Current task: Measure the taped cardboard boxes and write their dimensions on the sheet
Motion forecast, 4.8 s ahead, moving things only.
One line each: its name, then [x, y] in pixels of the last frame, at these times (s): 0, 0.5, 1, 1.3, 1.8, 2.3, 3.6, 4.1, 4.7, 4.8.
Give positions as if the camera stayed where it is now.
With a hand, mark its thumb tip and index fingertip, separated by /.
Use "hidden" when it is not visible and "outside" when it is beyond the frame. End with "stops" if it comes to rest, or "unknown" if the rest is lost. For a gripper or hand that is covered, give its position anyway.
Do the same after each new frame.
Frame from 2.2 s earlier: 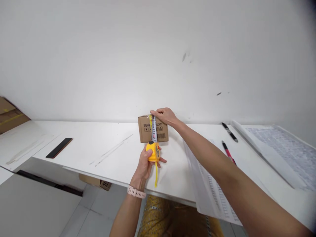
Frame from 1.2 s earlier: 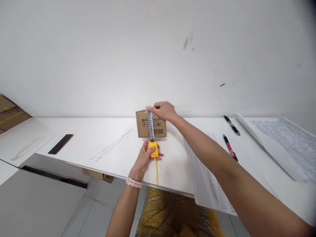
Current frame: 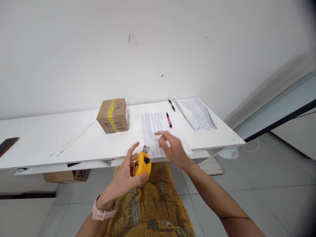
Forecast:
yellow tape measure: [143, 165] [156, 120] [156, 124] [156, 122] [156, 124] [156, 124] hidden [156, 123] stops
red and black pen: [169, 120] [168, 118] [173, 109] stops
left hand: [148, 172]/[139, 142] [160, 123]/[157, 112] [159, 130]/[160, 118] stops
right hand: [160, 135]/[156, 135] [167, 115]/[164, 114] [167, 104]/[166, 109] [162, 111]/[164, 114] [164, 113]/[168, 115] stops

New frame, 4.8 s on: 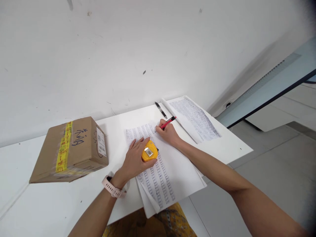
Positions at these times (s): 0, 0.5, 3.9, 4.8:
yellow tape measure: [150, 151] [150, 151] [151, 186] outside
red and black pen: [166, 123] [168, 126] [161, 150] [161, 150]
left hand: [155, 159]/[151, 138] [155, 160]/[151, 139] outside outside/[89, 219]
right hand: [157, 128]/[162, 130] [157, 126]/[161, 128] outside/[153, 219] [88, 235]/[95, 218]

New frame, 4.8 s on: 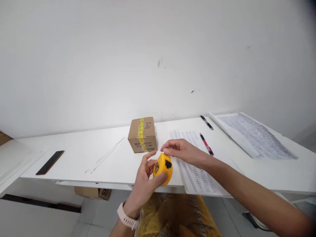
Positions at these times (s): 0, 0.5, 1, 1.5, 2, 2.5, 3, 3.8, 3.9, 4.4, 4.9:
small cardboard box with yellow tape: [143, 135] [143, 135] [143, 135] [143, 135] [143, 135] [143, 135] [143, 135] [140, 134] [140, 132] [140, 129] [140, 128]
yellow tape measure: [163, 169] [137, 163] [141, 164] [104, 151] [117, 136] [118, 135] [117, 162] [127, 164] [132, 156] [139, 145] [146, 147]
left hand: [167, 172]/[157, 153] [134, 154]/[145, 153] [137, 154]/[146, 155] [103, 144]/[113, 140] [116, 129]/[119, 132] [118, 128]/[122, 131] [119, 164]/[130, 151] [124, 159]/[132, 154] [129, 152]/[136, 148] [137, 139]/[143, 140] [148, 147]/[146, 140]
right hand: [163, 148]/[161, 152] [141, 115]/[142, 117] [139, 120]/[143, 123] [152, 118]/[156, 121] [148, 134]/[151, 137] [148, 135]/[151, 139] [148, 132]/[153, 136] [141, 130]/[139, 127] [141, 125]/[139, 124] [141, 115]/[141, 120] [139, 115]/[142, 119]

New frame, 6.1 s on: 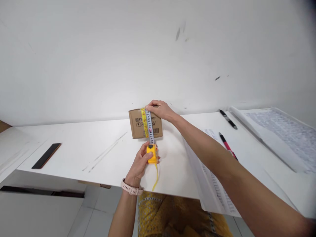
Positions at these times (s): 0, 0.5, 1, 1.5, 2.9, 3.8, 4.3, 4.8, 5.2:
yellow tape measure: [152, 154] [152, 155] [129, 187] [191, 210] [202, 147] [203, 150] stops
red and black pen: [228, 146] [228, 146] [228, 146] [228, 146] [250, 115] [243, 127] stops
left hand: [153, 152]/[152, 143] [152, 152]/[152, 143] [127, 187]/[130, 167] [201, 221]/[188, 173] [202, 155]/[205, 138] [200, 164]/[208, 141] stops
right hand: [146, 107]/[148, 111] [146, 108]/[148, 111] [149, 130]/[147, 125] [232, 172]/[222, 184] [235, 124]/[232, 119] [222, 129]/[231, 133] [222, 130]/[231, 134] stops

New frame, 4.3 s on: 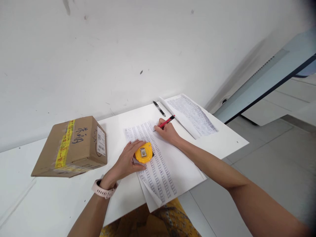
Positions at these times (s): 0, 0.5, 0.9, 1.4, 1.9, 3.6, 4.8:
yellow tape measure: [144, 153] [144, 153] [144, 153] [144, 153] [144, 153] [144, 152] outside
red and black pen: [165, 122] [165, 123] [165, 123] [165, 123] [166, 122] [163, 130] hidden
right hand: [155, 127]/[161, 130] [156, 128]/[161, 130] [155, 129]/[161, 130] [156, 128]/[161, 129] [156, 128]/[161, 129] [161, 127]/[154, 127] [49, 115]/[72, 119]

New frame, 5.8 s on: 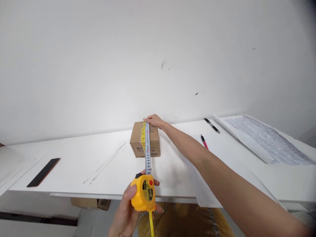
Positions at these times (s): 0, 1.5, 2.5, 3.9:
small cardboard box with yellow tape: [145, 140] [145, 140] [145, 140] [150, 156]
yellow tape measure: [143, 192] [106, 162] [120, 161] outside
left hand: [136, 184]/[148, 174] [103, 156]/[113, 159] [118, 156]/[128, 159] outside/[127, 207]
right hand: [142, 121]/[148, 123] [168, 157]/[173, 165] [163, 160]/[168, 163] [155, 173]/[149, 155]

